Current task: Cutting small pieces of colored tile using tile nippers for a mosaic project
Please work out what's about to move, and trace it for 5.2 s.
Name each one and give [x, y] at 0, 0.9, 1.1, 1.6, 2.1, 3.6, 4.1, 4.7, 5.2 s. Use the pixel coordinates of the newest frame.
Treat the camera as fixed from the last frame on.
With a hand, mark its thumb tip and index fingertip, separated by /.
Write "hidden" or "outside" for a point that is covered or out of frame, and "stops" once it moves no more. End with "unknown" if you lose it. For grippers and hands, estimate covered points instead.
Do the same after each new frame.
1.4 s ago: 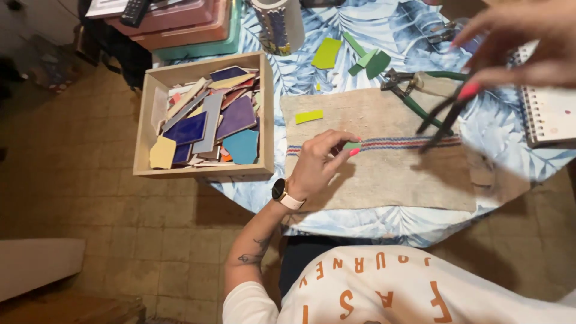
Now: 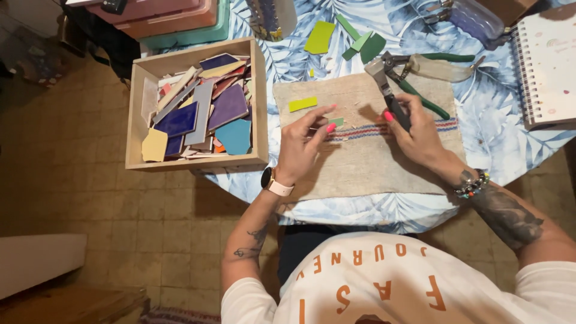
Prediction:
black-handled tile pliers: [389, 93] [381, 120] [380, 121] [382, 123] [380, 124] [381, 123] [380, 118] [379, 119] [426, 96]
small light green tile piece: [336, 122] [340, 116] [341, 117] [344, 119] hidden hidden hidden hidden [336, 101]
left hand: [333, 127]/[334, 111] [336, 117]/[339, 111] [336, 119]/[339, 111] [338, 116]/[333, 134] [340, 117]/[332, 133] [341, 115]/[334, 131] [339, 117]/[333, 130] [336, 119]/[334, 131] [326, 97]/[324, 119]
right hand: [387, 115]/[396, 99] [399, 135]/[415, 134] [401, 135]/[418, 132] [403, 137]/[421, 134] [400, 138]/[419, 135] [402, 136]/[420, 133] [409, 129]/[404, 103] [410, 127]/[401, 118] [460, 76]/[433, 120]

